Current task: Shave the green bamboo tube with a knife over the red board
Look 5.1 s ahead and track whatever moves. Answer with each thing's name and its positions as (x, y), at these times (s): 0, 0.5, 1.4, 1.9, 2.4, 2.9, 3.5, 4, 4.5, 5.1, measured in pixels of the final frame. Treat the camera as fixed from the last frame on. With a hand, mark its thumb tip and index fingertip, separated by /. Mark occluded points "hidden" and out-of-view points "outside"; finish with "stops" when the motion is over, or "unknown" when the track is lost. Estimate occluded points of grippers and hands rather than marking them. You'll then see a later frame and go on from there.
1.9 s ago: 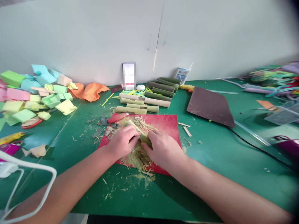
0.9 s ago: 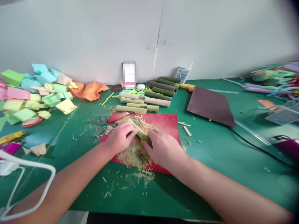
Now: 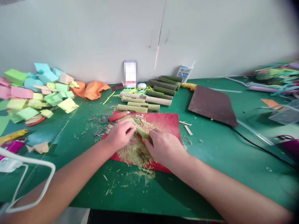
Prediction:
left hand: (134, 125)/(133, 129) (135, 127)/(134, 131) (134, 124)/(132, 129) (134, 124)/(132, 127) (133, 124)/(131, 128) (134, 124)/(132, 129) (134, 124)/(131, 129) (133, 124)/(131, 128) (133, 124)/(132, 128) (125, 118)/(125, 118)
right hand: (147, 138)/(151, 140) (147, 139)/(151, 140) (146, 138)/(151, 140) (146, 139)/(151, 140) (146, 141)/(151, 141) (145, 141)/(150, 141) (146, 140)/(151, 141) (147, 138)/(152, 141) (146, 139)/(152, 141) (154, 138)/(156, 135)

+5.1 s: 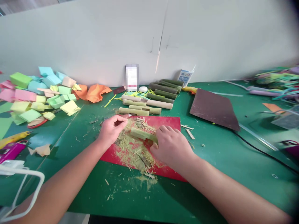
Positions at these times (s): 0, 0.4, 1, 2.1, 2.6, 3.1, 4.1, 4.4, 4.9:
notched green bamboo tube: (144, 136) (146, 135) (147, 137) (147, 142) (149, 142) (147, 141) (148, 137) stops
left hand: (126, 122)/(126, 122) (131, 129)/(132, 127) (131, 133)/(134, 133) (135, 143)/(138, 145) (136, 142)/(137, 145) (137, 141)/(137, 145) (135, 135)/(138, 134) (136, 132)/(139, 129) (135, 131)/(138, 128)
right hand: (156, 142)/(157, 139) (159, 141)/(157, 134) (152, 141)/(149, 137) (153, 144)/(152, 141) (152, 144)/(152, 141) (151, 146)/(152, 141) (148, 140)/(151, 138) (149, 139)/(155, 140) (152, 141)/(155, 143)

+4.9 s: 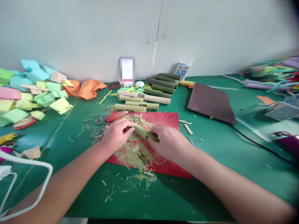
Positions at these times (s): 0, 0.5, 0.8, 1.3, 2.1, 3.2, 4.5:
notched green bamboo tube: (146, 133) (145, 135) (143, 133) (141, 132) (141, 135) (140, 132) (141, 134)
left hand: (133, 128)/(136, 125) (131, 126)/(134, 124) (131, 124)/(132, 122) (131, 126)/(132, 128) (132, 126)/(130, 131) (130, 123)/(130, 127) (134, 127)/(133, 130)
right hand: (151, 138)/(154, 139) (149, 148)/(155, 143) (147, 143)/(151, 142) stops

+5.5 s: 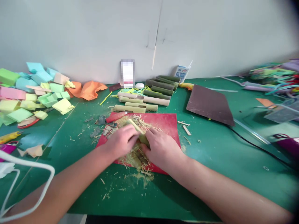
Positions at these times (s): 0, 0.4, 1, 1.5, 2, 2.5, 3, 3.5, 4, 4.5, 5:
left hand: (136, 130)/(137, 133) (135, 128)/(134, 132) (136, 131)/(137, 133) (137, 131)/(136, 135) (136, 131)/(136, 134) (136, 130)/(137, 133) (134, 126)/(133, 129) (133, 125)/(133, 128) (133, 126)/(133, 129) (127, 122)/(128, 123) (125, 120)/(125, 121)
right hand: (146, 142)/(148, 140) (145, 142)/(148, 140) (146, 143)/(148, 141) (145, 143)/(147, 141) (145, 143)/(147, 141) (145, 142)/(147, 141) (146, 142)/(149, 141) (146, 142)/(148, 141) (145, 142)/(149, 141) (145, 142)/(149, 142) (151, 137)/(152, 137)

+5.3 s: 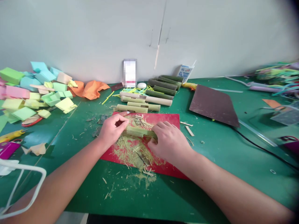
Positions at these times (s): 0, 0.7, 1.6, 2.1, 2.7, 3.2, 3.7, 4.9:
notched green bamboo tube: (142, 133) (143, 125) (167, 102) (161, 107) (162, 106) (164, 105) (158, 108) (142, 132)
left hand: (128, 122)/(128, 123) (124, 118)/(124, 119) (125, 119)/(125, 120) (126, 120)/(125, 120) (126, 120)/(126, 121) (126, 120)/(127, 120) (126, 120)/(127, 120) (128, 122)/(129, 120)
right hand: (154, 138)/(155, 137) (153, 132)/(153, 131) (163, 114)/(164, 108) (159, 117)/(159, 111) (159, 117)/(160, 111) (159, 117)/(159, 111) (159, 119)/(159, 114) (145, 139)/(153, 136)

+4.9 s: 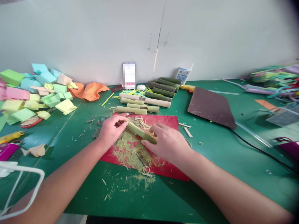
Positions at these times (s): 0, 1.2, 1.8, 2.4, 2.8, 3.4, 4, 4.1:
left hand: (127, 123)/(128, 121) (126, 123)/(127, 121) (134, 127)/(132, 131) (134, 128)/(135, 129) (130, 124)/(133, 123) (132, 127)/(132, 130) (133, 129)/(135, 131) (131, 126)/(132, 128)

